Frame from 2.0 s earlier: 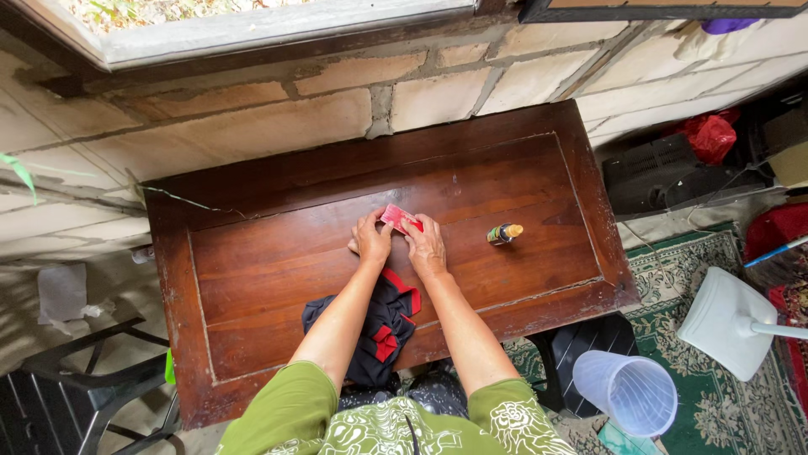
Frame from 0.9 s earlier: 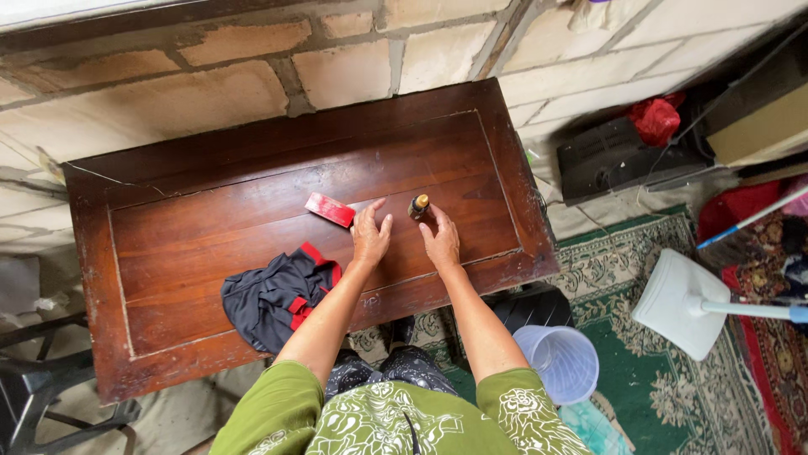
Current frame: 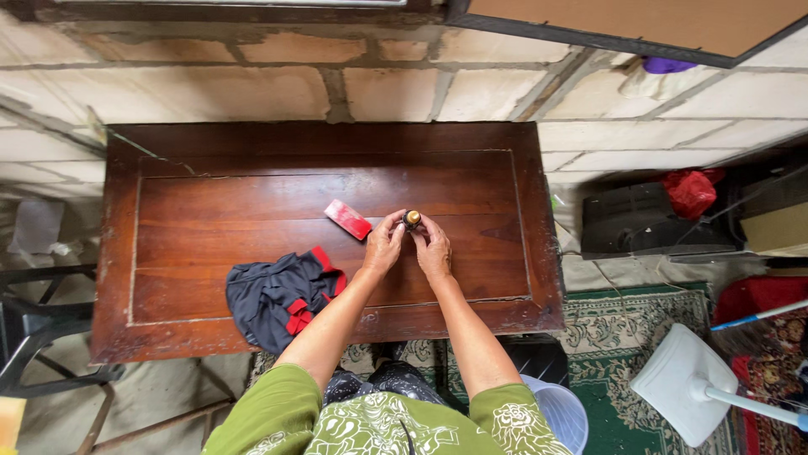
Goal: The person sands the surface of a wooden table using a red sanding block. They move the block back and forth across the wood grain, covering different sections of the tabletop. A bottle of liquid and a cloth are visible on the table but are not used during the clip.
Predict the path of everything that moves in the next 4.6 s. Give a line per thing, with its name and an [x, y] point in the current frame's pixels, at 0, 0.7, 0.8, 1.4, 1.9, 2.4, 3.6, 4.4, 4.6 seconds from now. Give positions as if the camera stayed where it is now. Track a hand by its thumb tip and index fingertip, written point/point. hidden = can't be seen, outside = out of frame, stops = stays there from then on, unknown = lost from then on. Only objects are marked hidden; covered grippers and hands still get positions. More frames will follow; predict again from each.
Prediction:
red sanding block: [348, 220] [348, 220] [348, 220] [348, 220] [348, 220] [336, 212] [397, 157] [411, 148] [384, 147]
dark spray bottle with yellow cap: [412, 220] [235, 217] [217, 217] [195, 224] stops
left hand: [402, 225]/[402, 210] [237, 225]/[234, 212] [222, 226]/[219, 213] [203, 230]/[186, 215] [193, 219]/[167, 201] [280, 231]/[263, 205] [346, 201]/[328, 177] stops
right hand: [413, 231]/[418, 215] [255, 229]/[249, 209] [239, 228]/[232, 209] [229, 227]/[224, 206] [274, 225]/[272, 204] [334, 231]/[340, 208] [396, 176]/[399, 158] [421, 162]/[415, 147] [399, 156]/[389, 145]

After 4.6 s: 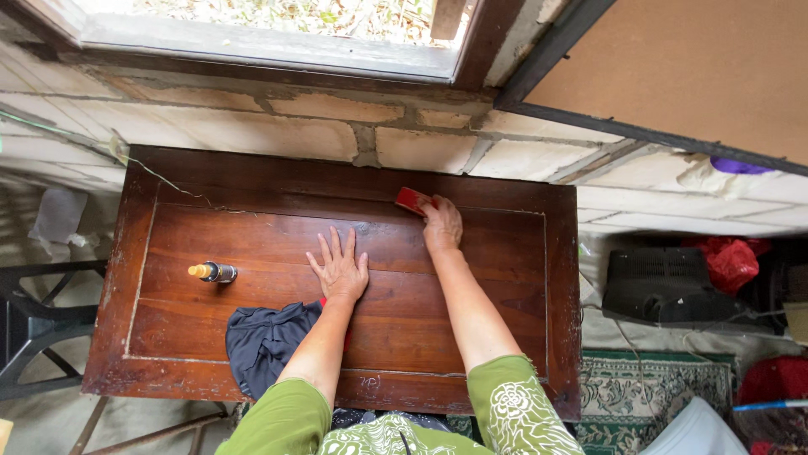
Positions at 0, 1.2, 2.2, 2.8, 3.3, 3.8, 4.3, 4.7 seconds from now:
red sanding block: [415, 202] [334, 187] [353, 192] [382, 212] [446, 215] [509, 218] [499, 225] [545, 220]
left hand: [365, 256]/[351, 228] [312, 232]/[291, 208] unknown
right hand: [429, 215]/[421, 202] [357, 200]/[341, 186] [367, 207]/[364, 195] [393, 231]/[388, 214] [448, 238]/[449, 217] [504, 242]/[511, 220] [498, 252]/[501, 226] [539, 244]/[546, 222]

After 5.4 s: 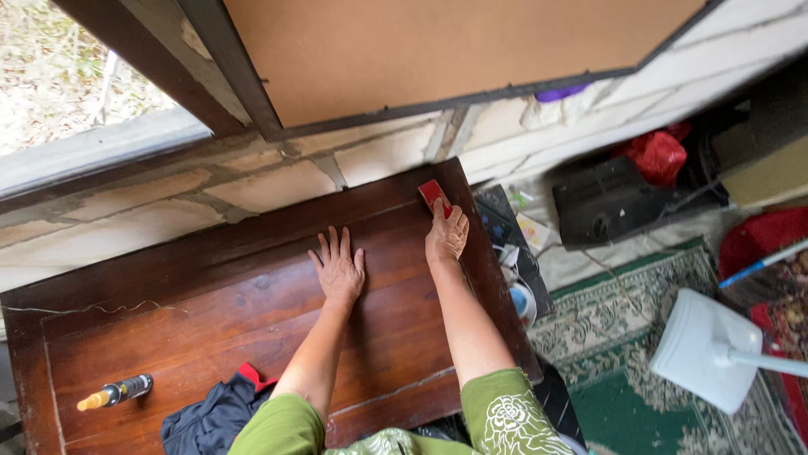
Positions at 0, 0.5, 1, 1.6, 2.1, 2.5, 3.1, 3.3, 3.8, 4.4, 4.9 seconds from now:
red sanding block: [434, 198] [452, 243] [439, 196] [447, 220] [468, 266] [466, 260] [443, 217] [444, 221] [470, 260] [491, 308] [475, 273]
left hand: [361, 251]/[344, 228] [362, 272]/[346, 247] [366, 271]/[351, 245] [366, 278]/[350, 253] unknown
right hand: [441, 225]/[442, 200] [453, 270]/[458, 246] [445, 227]/[446, 196] [450, 247]/[452, 221] [467, 293]/[474, 267] [465, 286]/[471, 260] [448, 245]/[450, 219] [451, 250]/[452, 222] [472, 290]/[476, 263] [488, 338]/[495, 313] [476, 299]/[479, 277]

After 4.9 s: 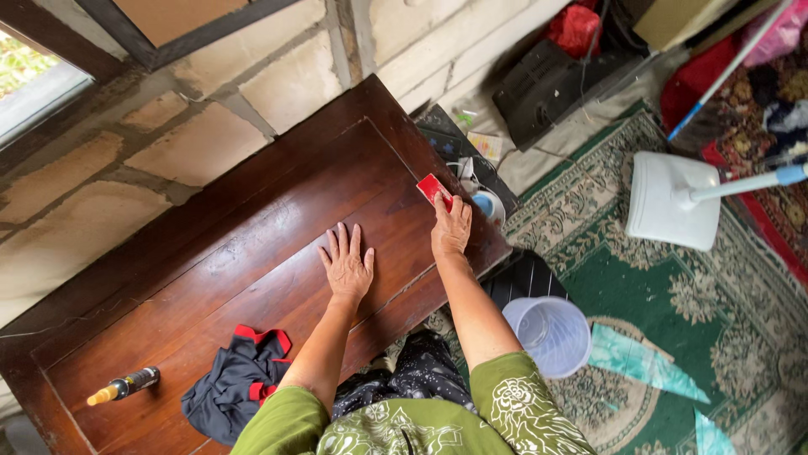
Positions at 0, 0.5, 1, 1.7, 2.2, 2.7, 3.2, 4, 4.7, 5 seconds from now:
red sanding block: [434, 192] [406, 163] [421, 180] [459, 226] [435, 188] [455, 221] [438, 189] [452, 207] [447, 199] [429, 183]
right hand: [442, 216]/[439, 194] [419, 184]/[411, 162] [432, 204]/[426, 182] [448, 236]/[463, 226] [433, 201]/[426, 182] [453, 234]/[447, 218] [437, 205]/[429, 188] [448, 223]/[444, 205] [445, 217]/[437, 199] [431, 201]/[421, 182]

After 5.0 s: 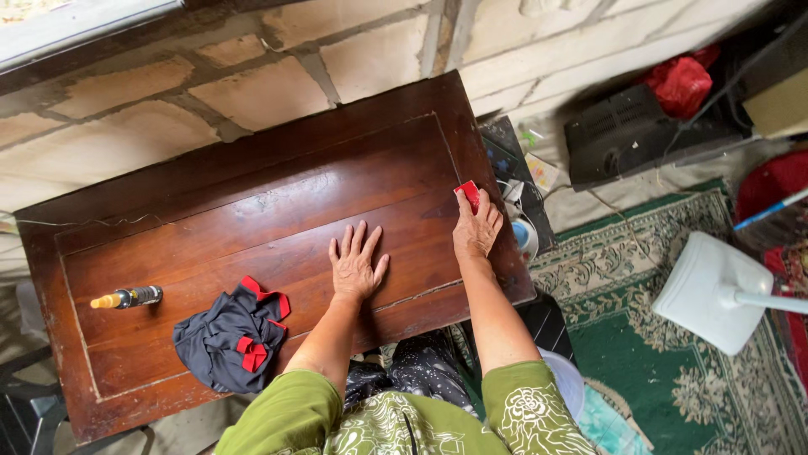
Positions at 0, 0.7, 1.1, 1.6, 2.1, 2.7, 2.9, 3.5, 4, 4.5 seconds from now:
red sanding block: [468, 196] [426, 191] [413, 191] [356, 209] [401, 197] [418, 206] [430, 202] [434, 143] [341, 148] [368, 133]
left hand: [386, 257]/[378, 227] [363, 254]/[343, 229] [331, 259]/[309, 234] [319, 259]/[293, 237] [317, 260]/[292, 239] [321, 261]/[296, 239] [323, 260]/[298, 236] [320, 239]/[295, 217] [321, 239]/[296, 218] unknown
right hand: [465, 214]/[461, 192] [426, 211]/[417, 187] [417, 213]/[402, 192] [362, 230]/[344, 209] [398, 212]/[389, 195] [410, 220]/[408, 202] [423, 216]/[421, 196] [430, 158]/[425, 140] [353, 164]/[331, 149] [362, 137]/[378, 126]

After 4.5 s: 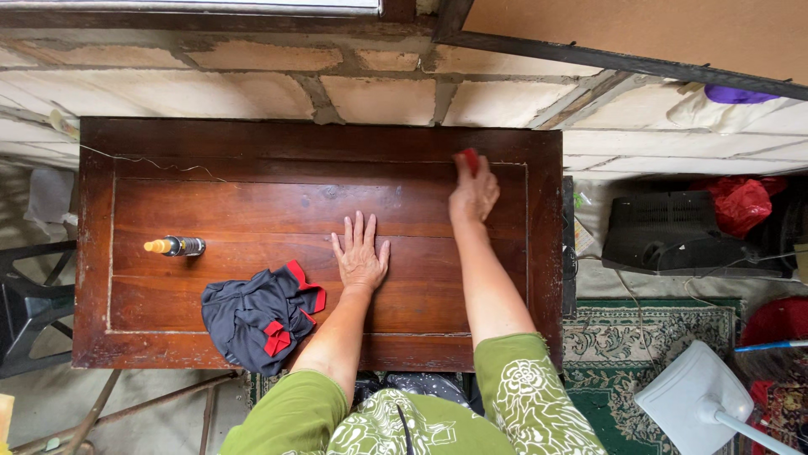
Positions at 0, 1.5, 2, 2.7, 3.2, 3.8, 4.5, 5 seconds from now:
red sanding block: [468, 163] [443, 235] [451, 230] [433, 235] [506, 243] [531, 203] [522, 210] [528, 250]
right hand: [462, 165]/[479, 159] [447, 255]/[442, 235] [456, 250]/[443, 234] [441, 252]/[427, 235] [503, 264]/[501, 241] [525, 225]/[527, 198] [519, 234]/[518, 206] [519, 267]/[523, 244]

